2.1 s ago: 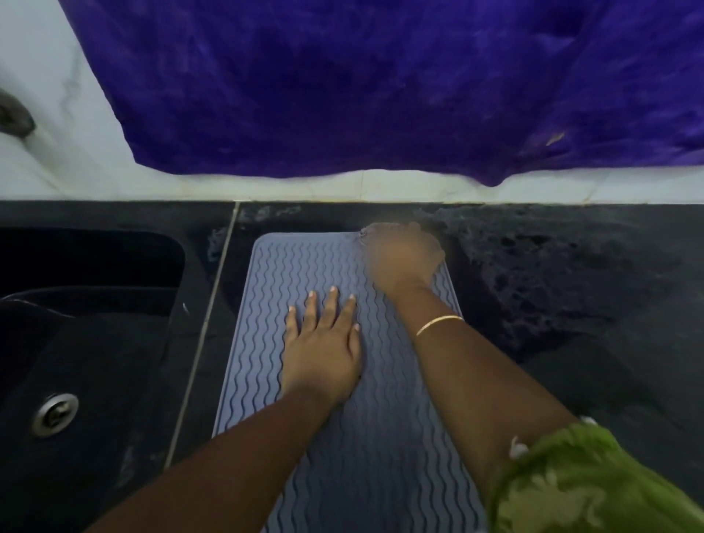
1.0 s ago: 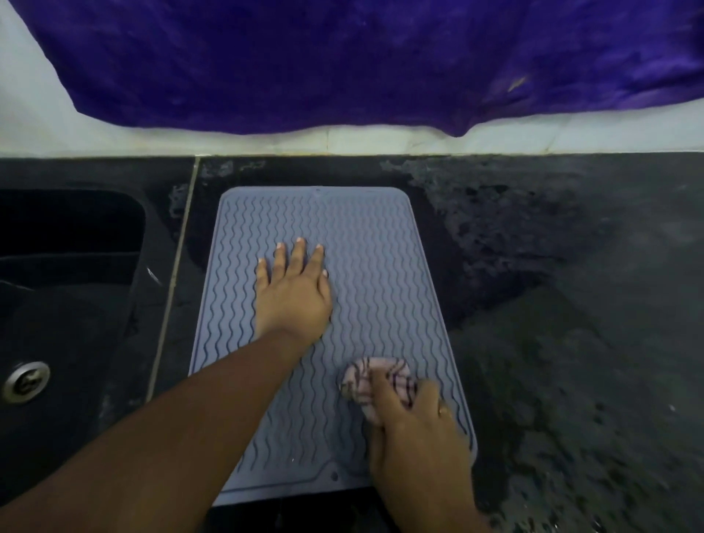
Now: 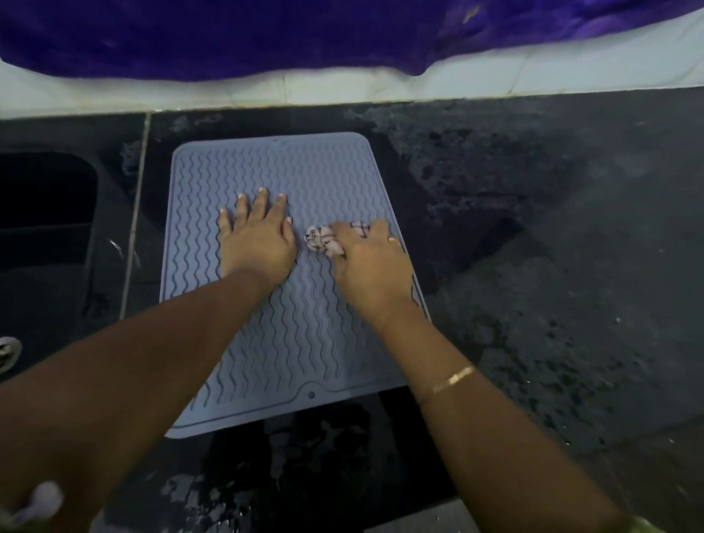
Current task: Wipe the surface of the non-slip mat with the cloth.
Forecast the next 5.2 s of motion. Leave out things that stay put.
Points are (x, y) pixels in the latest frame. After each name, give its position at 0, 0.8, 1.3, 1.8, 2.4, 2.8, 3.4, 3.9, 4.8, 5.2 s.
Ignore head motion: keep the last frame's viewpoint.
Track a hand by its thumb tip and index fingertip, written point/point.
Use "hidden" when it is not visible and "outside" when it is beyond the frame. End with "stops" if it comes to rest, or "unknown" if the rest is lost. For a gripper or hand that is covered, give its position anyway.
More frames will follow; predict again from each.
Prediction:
pink checkered cloth: (339, 238) (339, 200) (345, 136) (337, 173) (359, 258) (344, 162) (369, 279) (375, 311) (353, 185) (343, 139)
left hand: (286, 217)/(276, 189) (305, 228)/(301, 196) (306, 219)/(302, 186) (306, 217)/(301, 186) (307, 218)/(300, 189) (308, 217)/(298, 186) (308, 221)/(298, 191) (305, 219)/(295, 192) (322, 216)/(307, 184) (322, 214)/(308, 183)
right hand: (337, 251)/(336, 222) (364, 141)/(383, 131) (331, 141)/(340, 128) (330, 195)/(333, 181) (352, 306)/(347, 272) (333, 171)/(332, 152) (364, 290)/(360, 272) (370, 329)/(364, 304) (330, 197)/(347, 158) (334, 145)/(334, 126)

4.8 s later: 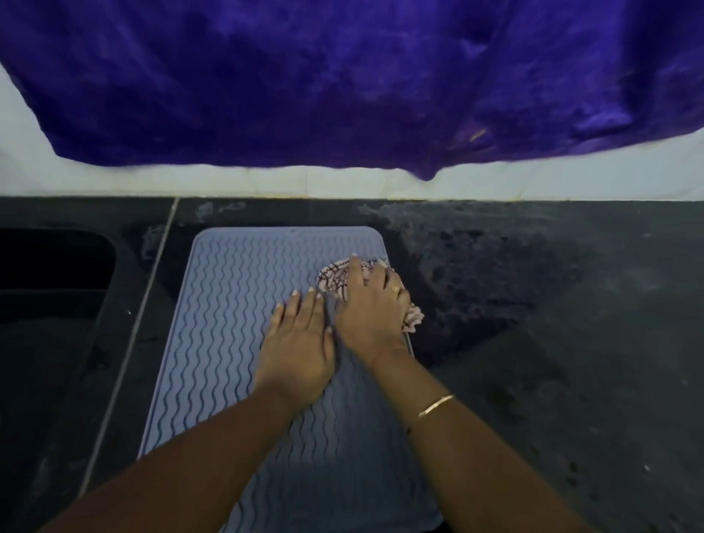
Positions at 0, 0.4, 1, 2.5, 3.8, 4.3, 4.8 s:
pink checkered cloth: (363, 285) (357, 235) (354, 233) (376, 374) (361, 226) (359, 266) (364, 305)
right hand: (339, 295)/(359, 257) (348, 240)/(350, 221) (356, 239)/(340, 212) (379, 388)/(366, 358) (349, 235)/(353, 208) (351, 282)/(352, 257) (353, 319)/(353, 291)

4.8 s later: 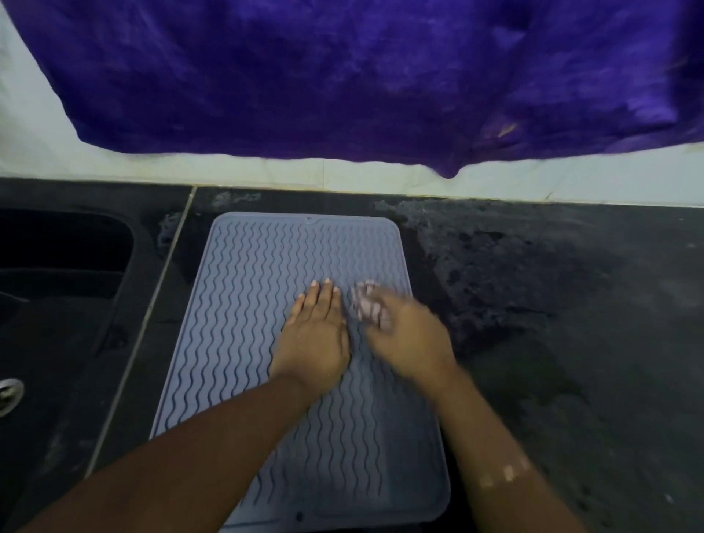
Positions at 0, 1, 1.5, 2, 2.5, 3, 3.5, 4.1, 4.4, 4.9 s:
pink checkered cloth: (374, 306) (373, 347) (400, 338) (365, 249) (382, 226) (388, 224) (399, 306) (415, 373) (408, 321) (418, 374)
right hand: (361, 319)/(363, 290) (366, 366)/(381, 345) (383, 330)/(403, 336) (350, 226)/(369, 209) (370, 239)/(386, 211) (369, 233)/(389, 205) (390, 322)/(406, 288) (396, 412)/(405, 383) (390, 319)/(403, 300) (402, 393)/(409, 375)

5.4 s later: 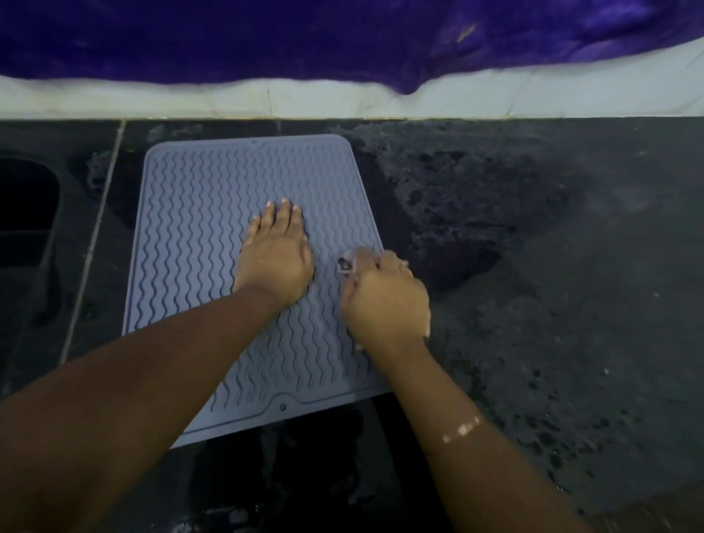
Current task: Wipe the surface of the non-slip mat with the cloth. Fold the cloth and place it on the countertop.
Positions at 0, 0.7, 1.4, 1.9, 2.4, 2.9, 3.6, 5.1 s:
pink checkered cloth: (376, 277) (352, 191) (365, 259) (380, 351) (375, 373) (274, 339) (283, 299) (283, 251)
left hand: (302, 234)/(290, 201) (303, 232)/(293, 195) (301, 229)/(290, 196) (303, 246)/(295, 213) (313, 282)/(326, 308) (293, 328)/(286, 301) (217, 290)/(204, 212) (228, 229)/(229, 207)
right hand: (359, 283)/(366, 268) (335, 181)/(344, 169) (355, 290)/(359, 274) (364, 401)/(359, 357) (351, 326)/(362, 287) (308, 263)/(317, 283) (349, 162)/(342, 186) (343, 199)/(338, 196)

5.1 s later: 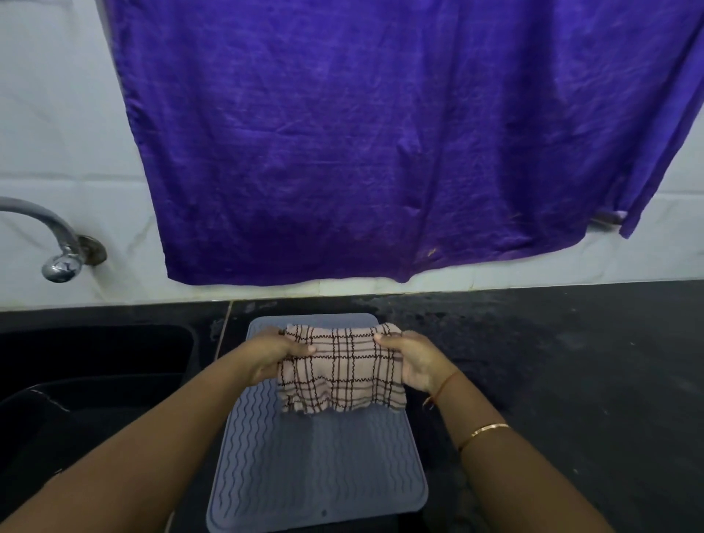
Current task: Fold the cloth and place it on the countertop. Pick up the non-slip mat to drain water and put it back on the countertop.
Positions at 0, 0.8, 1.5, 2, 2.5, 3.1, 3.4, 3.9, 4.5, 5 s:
pink checkered cloth: (341, 367) (348, 362) (376, 379) (440, 371) (457, 403) stops
gray ribbed non-slip mat: (316, 404) (316, 404) (316, 404) (316, 404) (316, 404) (316, 404) (318, 399) (316, 395) (316, 347) (310, 291)
left hand: (316, 355)/(311, 346) (305, 353)/(309, 349) (369, 346)/(382, 361) (423, 361)/(426, 344) (388, 393)/(381, 384) (297, 517)/(304, 445) (299, 522)/(303, 442) (298, 484)/(298, 452) (284, 351)/(292, 334) (280, 256)/(293, 216)
right hand: (371, 340)/(367, 340) (387, 334)/(388, 335) (373, 383)/(372, 363) (439, 361)/(443, 354) (452, 399)/(469, 365) (331, 498)/(328, 434) (329, 493)/(328, 440) (326, 472)/(326, 441) (320, 401)/(329, 343) (372, 241)/(361, 237)

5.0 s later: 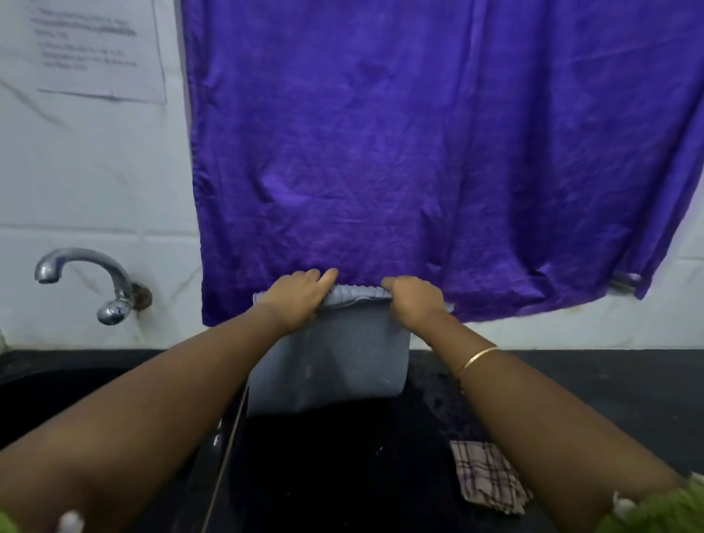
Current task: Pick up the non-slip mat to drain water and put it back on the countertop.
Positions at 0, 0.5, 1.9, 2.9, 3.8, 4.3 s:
gray ribbed non-slip mat: (337, 343) (330, 277) (350, 307) (351, 332) (352, 308) (339, 445)
left hand: (315, 309)/(329, 273) (291, 202)/(304, 189) (276, 228)/(291, 213) (289, 257)/(299, 258) (274, 229)/(294, 230) (276, 521)/(294, 503)
right hand: (401, 298)/(390, 294) (412, 203)/(399, 192) (412, 238)/(390, 226) (416, 266)/(396, 270) (414, 238)/(402, 236) outside/(395, 522)

